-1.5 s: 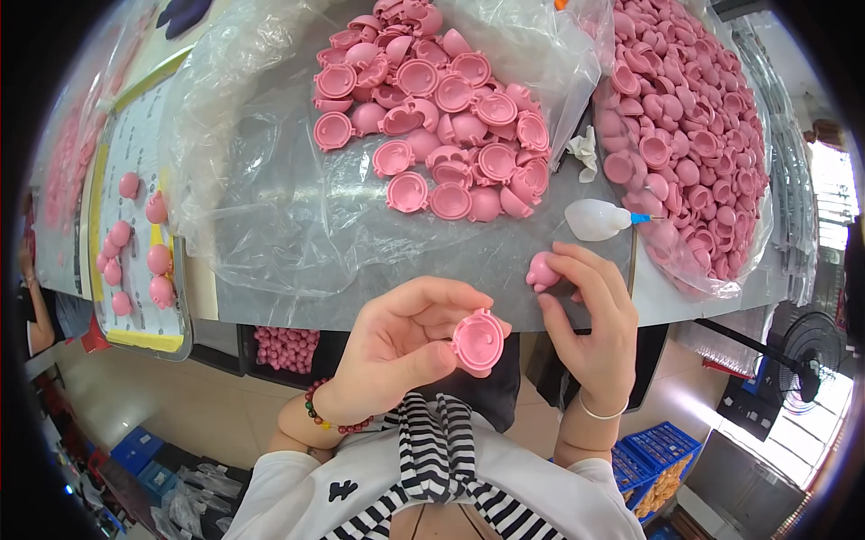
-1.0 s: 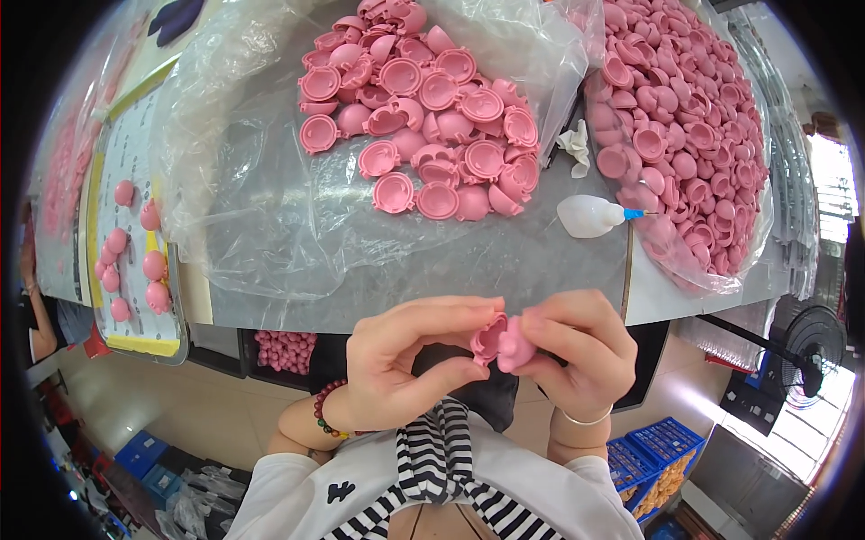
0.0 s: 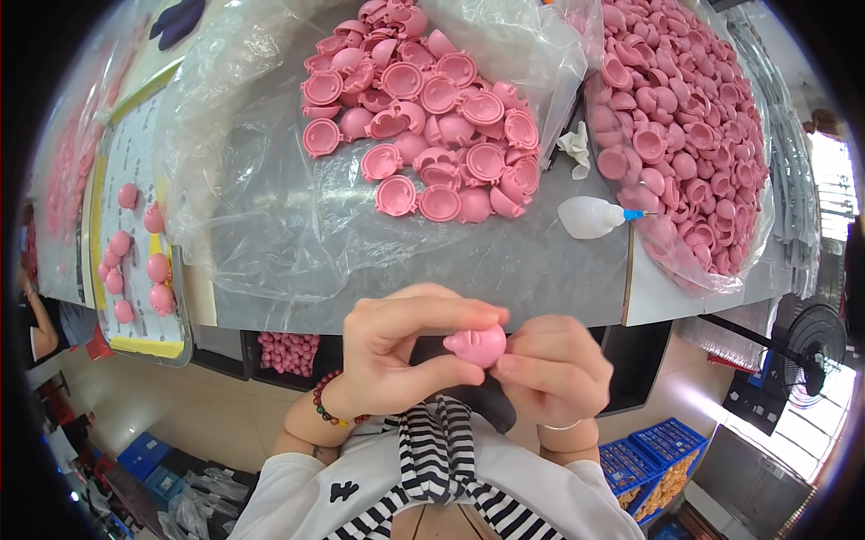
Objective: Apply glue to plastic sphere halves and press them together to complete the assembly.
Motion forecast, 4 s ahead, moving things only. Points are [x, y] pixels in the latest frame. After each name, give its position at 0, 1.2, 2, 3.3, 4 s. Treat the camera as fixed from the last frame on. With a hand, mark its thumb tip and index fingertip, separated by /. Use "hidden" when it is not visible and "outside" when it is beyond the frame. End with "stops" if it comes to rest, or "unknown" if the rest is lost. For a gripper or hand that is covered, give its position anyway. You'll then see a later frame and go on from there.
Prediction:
white glue bottle with blue nozzle: [593, 217] [640, 268] [558, 348] [600, 416] [645, 317]
pink rimmed sphere half: [474, 344] [124, 232] stops
pink domed sphere half: [482, 346] [124, 232] stops
pink rimmed sphere half: [322, 138] [322, 138] [480, 342] [484, 351] [468, 345]
left hand: [479, 384]/[486, 325] [225, 231]/[219, 188] [475, 375]/[489, 338] [467, 383]/[481, 312] [445, 376]/[462, 296]
right hand: [501, 362]/[517, 350] [644, 278]/[638, 233] [580, 378]/[559, 304] [598, 496]/[588, 364] [638, 350]/[660, 272]

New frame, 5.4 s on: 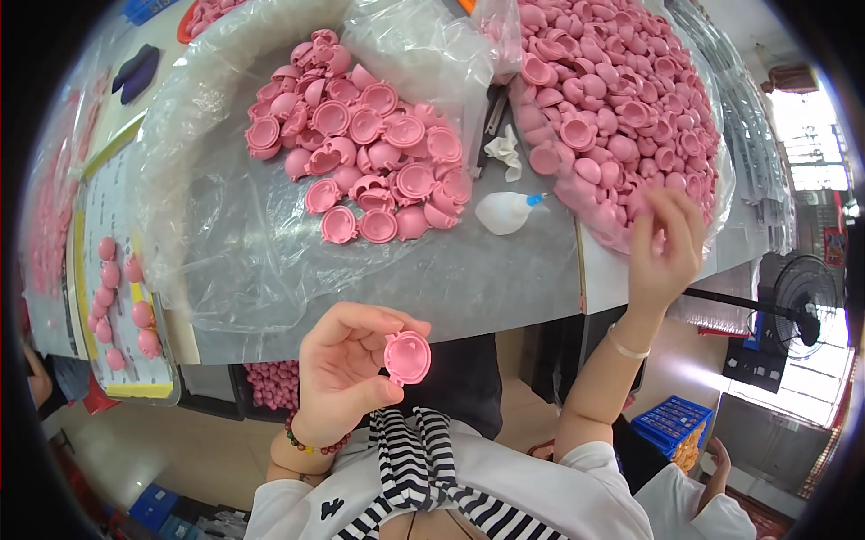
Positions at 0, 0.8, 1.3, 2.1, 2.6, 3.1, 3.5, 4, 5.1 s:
white glue bottle with blue nozzle: [506, 212] [506, 212] [506, 212] [477, 222] [501, 266] [551, 294] [507, 325] [561, 382] [529, 400]
pink rimmed sphere half: [407, 358] [438, 348] [439, 345] [393, 366] [110, 338] [118, 308] stops
pink domed sphere half: [643, 205] [452, 346] [447, 345] [392, 363] [110, 338] [118, 308] stops
pink rimmed sphere half: [339, 225] [339, 225] [339, 225] [339, 225] [339, 225] [341, 222] [428, 334] [431, 355] [426, 356]
left hand: [402, 400]/[390, 324] [433, 372]/[429, 318] [447, 377]/[439, 316] [342, 373]/[423, 327] [117, 362]/[103, 333] [335, 255]/[333, 220] [432, 361]/[430, 307] [416, 391]/[417, 317] [420, 392]/[413, 331]
right hand: [633, 213]/[635, 196] [462, 349]/[468, 320] [456, 355]/[457, 342] [521, 235]/[536, 208] [504, 278]/[515, 241] [592, 299]/[528, 267] [532, 349]/[471, 310] [555, 439]/[555, 345] [507, 470]/[511, 355]

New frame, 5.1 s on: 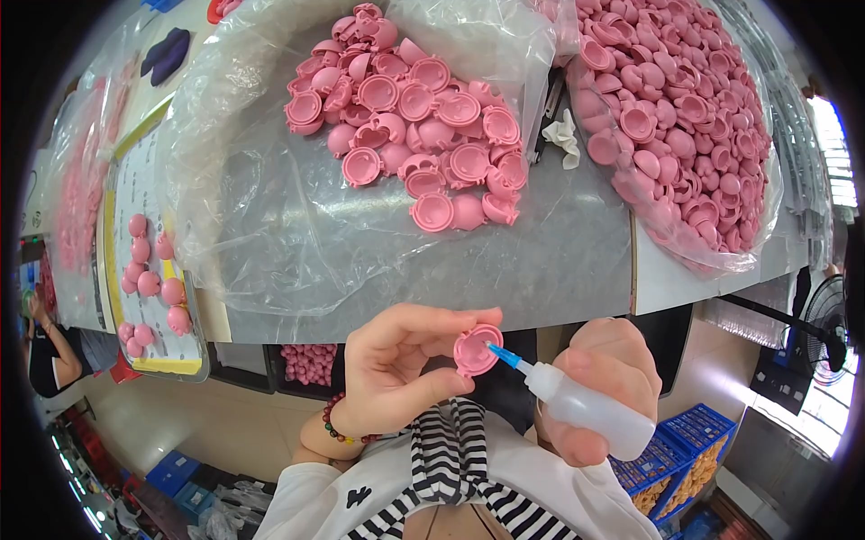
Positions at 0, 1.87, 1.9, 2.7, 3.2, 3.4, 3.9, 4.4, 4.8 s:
white glue bottle with blue nozzle: [589, 410] [576, 200] [576, 200] [576, 200] [576, 200] [576, 200] [576, 200] [591, 206] [654, 299]
pink rimmed sphere half: [477, 350] [469, 356] [468, 357] [491, 348] [498, 348] [495, 352] [471, 364] [448, 368] [143, 290]
pink domed sphere half: hidden [713, 199] [704, 224] [532, 354] [513, 343] [503, 352] [477, 363] [448, 365] [144, 290]
left hand: [465, 386]/[465, 322] [439, 382]/[451, 310] [436, 382]/[458, 311] [483, 378]/[482, 323] [493, 382]/[494, 323] [501, 390]/[499, 323] [466, 405]/[487, 336] [409, 395]/[466, 348] [142, 293]/[125, 271]
right hand: [552, 480]/[572, 359] [704, 203]/[704, 186] [693, 226]/[693, 205] [526, 355]/[539, 322] [507, 353]/[521, 325] [503, 353]/[514, 340] [545, 356]/[583, 330] [586, 222]/[604, 200] [655, 306]/[658, 272]

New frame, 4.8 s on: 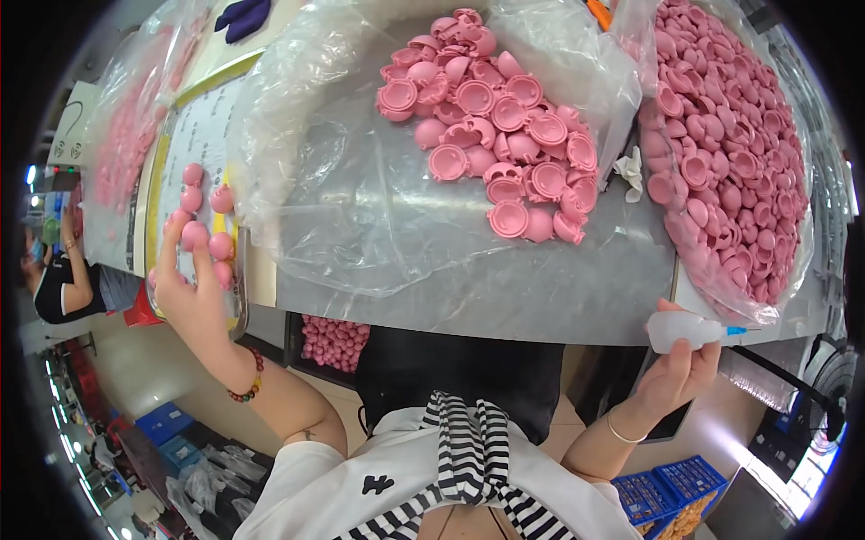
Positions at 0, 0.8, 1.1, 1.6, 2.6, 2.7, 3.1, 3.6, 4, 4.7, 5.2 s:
white glue bottle with blue nozzle: [685, 331] [612, 358] [607, 363] [650, 428] [630, 409] [627, 407] [670, 342] [626, 231] stops
pink rimmed sphere half: [195, 236] [210, 214] stops
pink domed sphere half: [195, 236] [210, 214] stops
pink rimmed sphere half: [447, 162] [552, 344] [545, 345] [538, 361] [528, 352] [525, 349] [513, 331] [509, 363] [516, 356] [513, 357] [500, 361]
left hand: [192, 238]/[178, 214] [539, 344]/[539, 323] [533, 362]/[551, 317] [513, 397]/[540, 324] [507, 392]/[521, 325] [511, 389]/[521, 325] [508, 361]/[510, 319] [478, 370]/[524, 317] [505, 398]/[519, 317] [471, 355]/[540, 313] [467, 361]/[535, 316]
right hand: [684, 339]/[690, 310] [602, 385]/[594, 331] [611, 387]/[601, 335] [628, 502]/[646, 392] [608, 498]/[621, 370] [604, 497]/[618, 369] [660, 369]/[685, 311] [739, 261]/[760, 240] [733, 256]/[742, 240] [744, 256]/[748, 249] [746, 269]/[758, 253]

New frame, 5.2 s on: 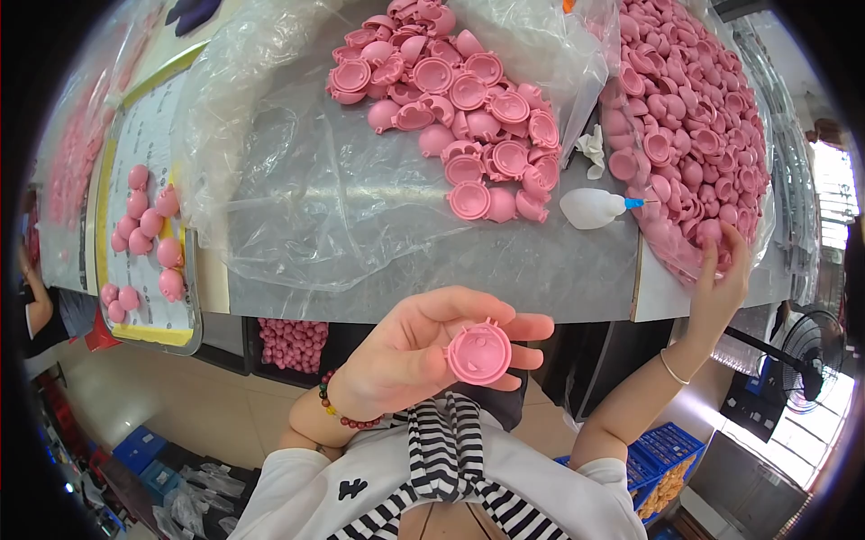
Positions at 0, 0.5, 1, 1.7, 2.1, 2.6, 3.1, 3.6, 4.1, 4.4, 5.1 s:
white glue bottle with blue nozzle: [596, 208] [596, 208] [596, 208] [596, 208] [596, 208] [598, 212] [611, 227] [636, 249] [635, 259] [627, 262] [618, 264]
pink rimmed sphere half: [478, 352] [488, 316] [501, 324] [499, 331] [494, 343] [465, 331] [175, 294] [140, 316] stops
pink domed sphere half: [710, 234] [539, 273] [538, 328] [508, 330] [501, 343] [465, 328] [175, 294] [140, 316] stops
clear plastic bag of pink sphere halves: [411, 126] [411, 126] [411, 126] [411, 126] [411, 126] [411, 126] [411, 126] [411, 126] [403, 104] stops
left hand: [441, 356]/[506, 300] [486, 348]/[479, 262] [496, 350]/[498, 288] [509, 367]/[511, 297] [508, 375]/[509, 311] [407, 335]/[505, 302] [184, 313]/[163, 274] [496, 236]/[522, 176] [461, 172]/[470, 124] [375, 99]/[378, 68] [418, 57]/[428, 18]
right hand: [711, 241]/[722, 225] [547, 293]/[565, 261] [528, 331]/[551, 295] [509, 345]/[525, 333] [527, 354]/[545, 348] [583, 227]/[599, 211] [610, 223]/[601, 201] [637, 249]/[625, 228] [617, 260]/[612, 239] [608, 263]/[603, 243] [595, 265]/[599, 245]

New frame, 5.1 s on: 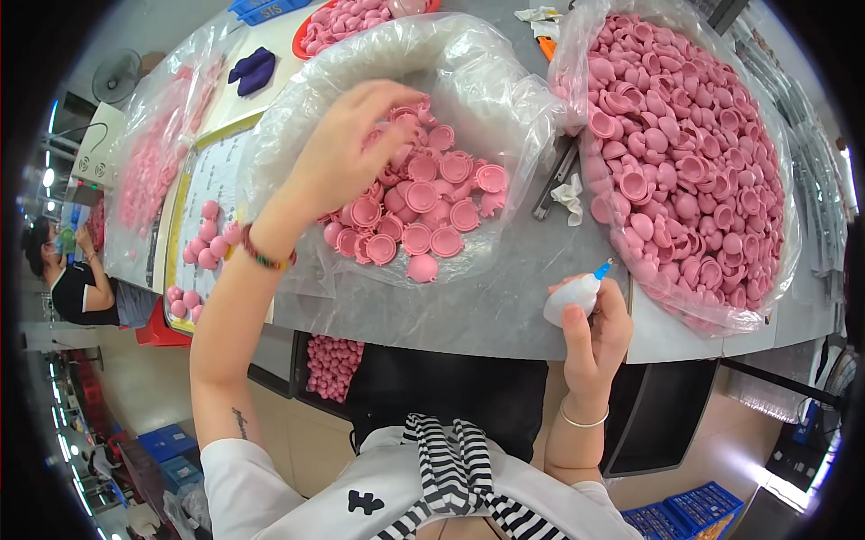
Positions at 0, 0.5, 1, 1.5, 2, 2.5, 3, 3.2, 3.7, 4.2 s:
white glue bottle with blue nozzle: [573, 298] [577, 300] [578, 301] [578, 301] [580, 365] [567, 399] [524, 402] [537, 405] [530, 389] [578, 347]
pink rimmed sphere half: hidden hidden hidden [372, 250] [413, 346] [480, 360] [475, 359] [475, 361] [472, 363] [459, 347]
clear plastic bag of pink sphere halves: [406, 169] [405, 181] [399, 183] [405, 196] stops
left hand: [410, 136]/[419, 102] [416, 171]/[421, 139] [322, 195]/[317, 160] [362, 248]/[346, 204] [418, 366]/[409, 333] [459, 383]/[479, 322] [456, 385]/[466, 328] [457, 385]/[467, 330] [454, 387]/[464, 334] [459, 366]/[451, 327]
right hand: [566, 304]/[575, 285] [572, 307]/[578, 287] [581, 309]/[582, 292] [585, 310]/[587, 287] [615, 395]/[590, 344] [565, 478]/[582, 380] [513, 474]/[526, 380] [530, 488]/[539, 380] [536, 477]/[541, 364] [597, 391]/[629, 319]

